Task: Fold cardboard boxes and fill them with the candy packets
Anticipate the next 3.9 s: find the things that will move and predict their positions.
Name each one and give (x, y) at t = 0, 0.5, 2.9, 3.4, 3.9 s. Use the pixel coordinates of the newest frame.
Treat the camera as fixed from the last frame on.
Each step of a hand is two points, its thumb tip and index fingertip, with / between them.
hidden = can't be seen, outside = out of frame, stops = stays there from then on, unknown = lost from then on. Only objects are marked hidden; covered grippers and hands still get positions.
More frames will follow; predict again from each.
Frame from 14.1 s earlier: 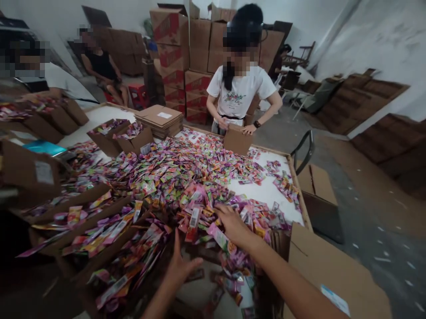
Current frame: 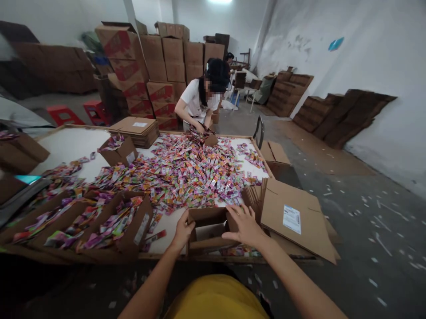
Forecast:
brown cardboard box: (210, 230) (213, 233) (184, 224) (191, 215) (194, 210)
bunch of candy packets: hidden hidden (182, 203) (190, 200) (191, 195)
left hand: (195, 224)/(197, 212) (209, 231)/(207, 228) (183, 213)/(179, 204) unknown
right hand: (222, 239)/(225, 209) (220, 230)/(222, 227) (189, 198)/(185, 193) (189, 202)/(187, 197) (200, 200)/(194, 201)

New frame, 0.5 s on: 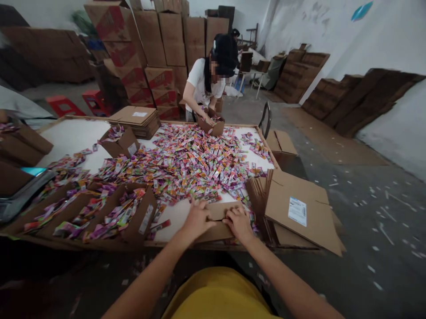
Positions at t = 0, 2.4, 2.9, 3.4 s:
brown cardboard box: (216, 222) (187, 214) (194, 205) (196, 200)
bunch of candy packets: hidden (185, 193) (193, 190) (193, 186)
left hand: (212, 221)/(209, 219) (186, 203)/(181, 194) unknown
right hand: (223, 220)/(225, 218) (192, 189)/(187, 183) (191, 192)/(190, 187) (203, 191)/(196, 191)

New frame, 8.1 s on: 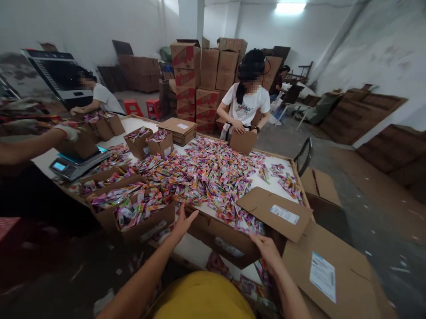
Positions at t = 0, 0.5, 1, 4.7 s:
brown cardboard box: hidden (212, 229) (205, 229) (222, 191)

